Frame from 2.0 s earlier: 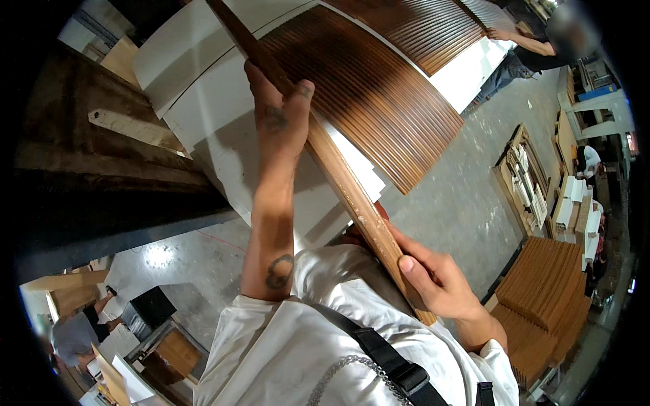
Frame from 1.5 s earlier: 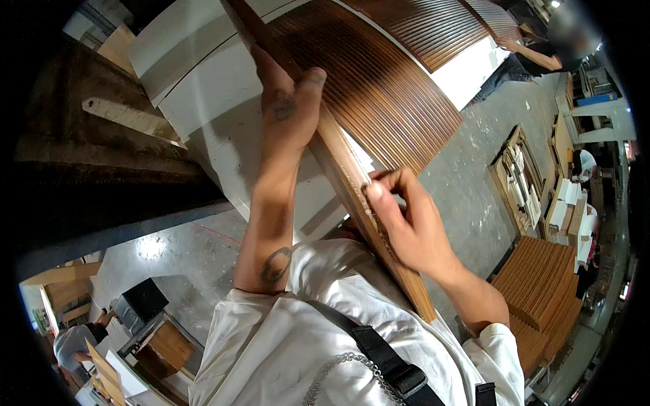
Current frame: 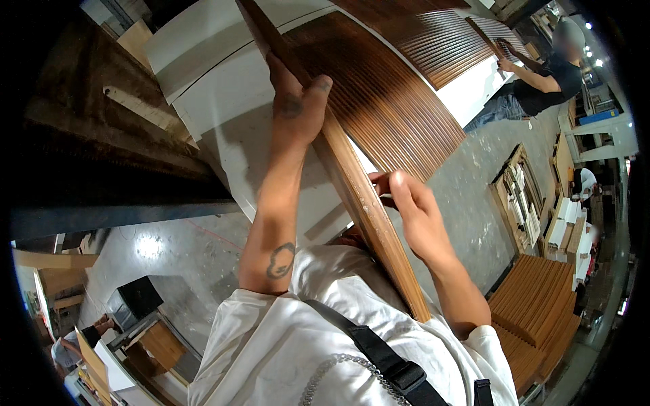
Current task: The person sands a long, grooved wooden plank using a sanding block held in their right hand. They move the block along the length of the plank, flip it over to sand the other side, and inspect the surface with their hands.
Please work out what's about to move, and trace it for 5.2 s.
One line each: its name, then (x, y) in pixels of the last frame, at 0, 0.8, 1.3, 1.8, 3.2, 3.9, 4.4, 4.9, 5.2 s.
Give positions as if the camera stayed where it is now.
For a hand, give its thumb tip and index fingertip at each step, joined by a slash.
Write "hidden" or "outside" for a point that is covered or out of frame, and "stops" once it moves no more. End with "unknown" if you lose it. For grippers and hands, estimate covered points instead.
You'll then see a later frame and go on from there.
left hand: (322, 77)/(291, 47) (322, 77)/(293, 46) (320, 76)/(290, 47) (312, 78)/(284, 52) (401, 224)/(351, 172) (391, 229)/(350, 175) (387, 233)/(342, 170) (373, 222)/(328, 164) (371, 220)/(331, 172)
right hand: (391, 176)/(371, 187) (385, 167)/(368, 175) (375, 187)/(373, 185) (375, 216)/(365, 188) (407, 287)/(403, 215) (404, 286)/(399, 217) (398, 291)/(394, 223) (391, 292)/(391, 223) (391, 292)/(393, 223)

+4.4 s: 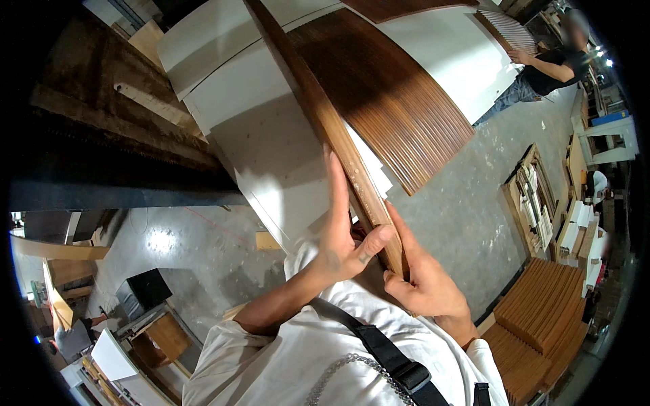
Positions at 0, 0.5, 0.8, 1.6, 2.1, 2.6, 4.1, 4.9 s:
grooved brown wooden panel: (333, 130) (324, 133) (327, 137) (325, 142) (321, 126) (318, 125) (319, 125) (323, 121)
left hand: (375, 215)/(332, 153) (361, 204)/(319, 148) (360, 203)/(323, 156) (327, 182)/(299, 131) (355, 180)/(316, 133) (366, 204)/(320, 144) (367, 248)/(364, 201) (350, 176)/(316, 134)

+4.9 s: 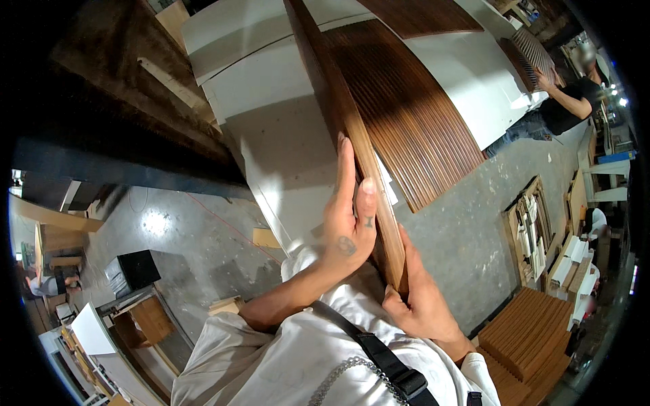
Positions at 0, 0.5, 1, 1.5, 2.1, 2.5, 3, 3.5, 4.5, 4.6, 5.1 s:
grooved brown wooden panel: (353, 130) (344, 138) (341, 136) (349, 148) (348, 149) (349, 147) (347, 148) (352, 145) (380, 185) (380, 187) (376, 189)
left hand: (374, 187)/(344, 141) (356, 220)/(370, 200) (354, 210)/(358, 201) (292, 217)/(278, 218) (367, 192)/(359, 210) (365, 197)/(359, 212) (362, 186)/(360, 204) (380, 227)/(365, 217) (409, 338)/(428, 279) (412, 339)/(421, 284) (406, 321)/(416, 294)
right hand: (392, 296)/(403, 225) (383, 296)/(394, 229) (378, 296)/(391, 230) (381, 294)/(393, 231) (383, 295)/(393, 232) (385, 293)/(395, 231) (383, 295)/(394, 230) (385, 293)/(398, 228) (388, 325)/(421, 274) (385, 319)/(415, 275) (389, 310)/(407, 281)

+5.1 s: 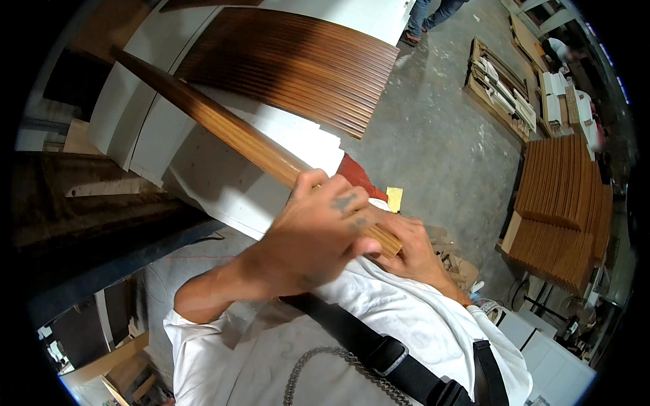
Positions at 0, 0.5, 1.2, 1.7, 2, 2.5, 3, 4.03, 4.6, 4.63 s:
grooved brown wooden panel: (259, 150) (258, 149) (254, 146) (259, 138) (257, 143) (258, 140) (262, 135) (295, 154) (257, 121) (245, 110)
left hand: (376, 254)/(370, 219) (389, 260)/(377, 217) (376, 246)/(361, 202) (386, 244)/(373, 197) (375, 241)/(370, 203) (380, 239)/(368, 201) (342, 227)/(365, 199) (301, 131)/(290, 102) (249, 111)/(249, 73) (228, 95)/(223, 58)
right hand: (365, 249)/(361, 210) (364, 255)/(364, 207) (367, 245)/(366, 200) (371, 243)/(370, 198) (370, 244)/(369, 200) (371, 241)/(368, 199) (376, 236)/(371, 197) (379, 236)/(373, 191) (385, 215)/(385, 176) (385, 214)/(385, 175)

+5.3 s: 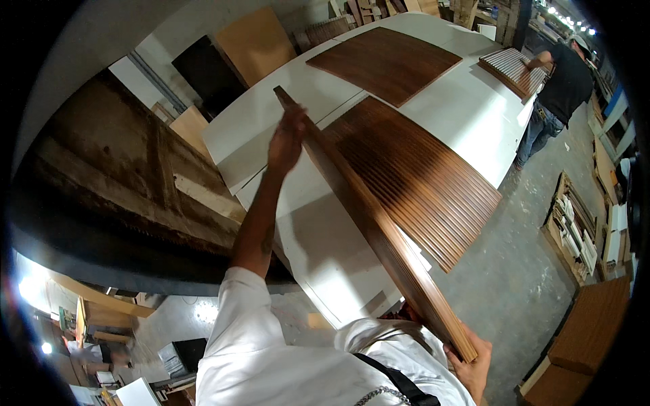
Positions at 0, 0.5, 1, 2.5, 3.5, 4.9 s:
grooved brown wooden panel: (364, 208) (363, 209) (365, 224) (355, 224) (364, 232) (414, 181)
left hand: (301, 123)/(305, 111) (286, 91)/(280, 92) (292, 97)/(283, 100) (287, 101)/(275, 107) (302, 109)/(286, 117) (325, 186)/(308, 168)
right hand: (444, 349)/(458, 324) (441, 355)/(454, 329) (438, 358)/(451, 329) (435, 358)/(447, 330) (436, 360)/(449, 328) (478, 172)/(466, 162)

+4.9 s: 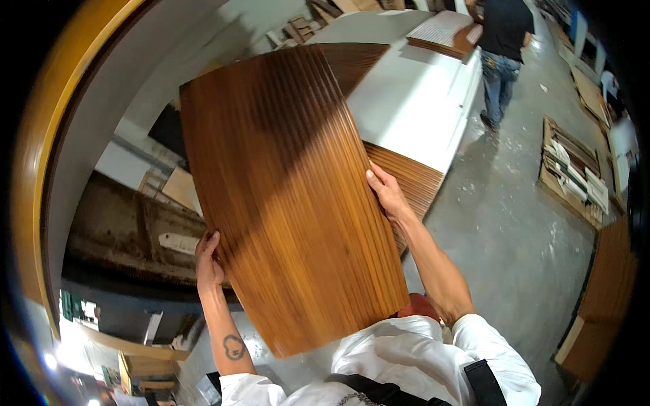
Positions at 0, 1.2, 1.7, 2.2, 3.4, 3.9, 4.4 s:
grooved brown wooden panel: (292, 203) (340, 202) (354, 206) (399, 190) (508, 112) (460, 104) (447, 90)
left hand: (216, 229)/(218, 216) (307, 250)/(319, 233) (322, 263)/(336, 247) (325, 274)/(339, 252) unknown
right hand: (367, 170)/(362, 162) (433, 132)/(382, 139) (370, 93)/(362, 25) (520, 174)/(508, 138) unknown

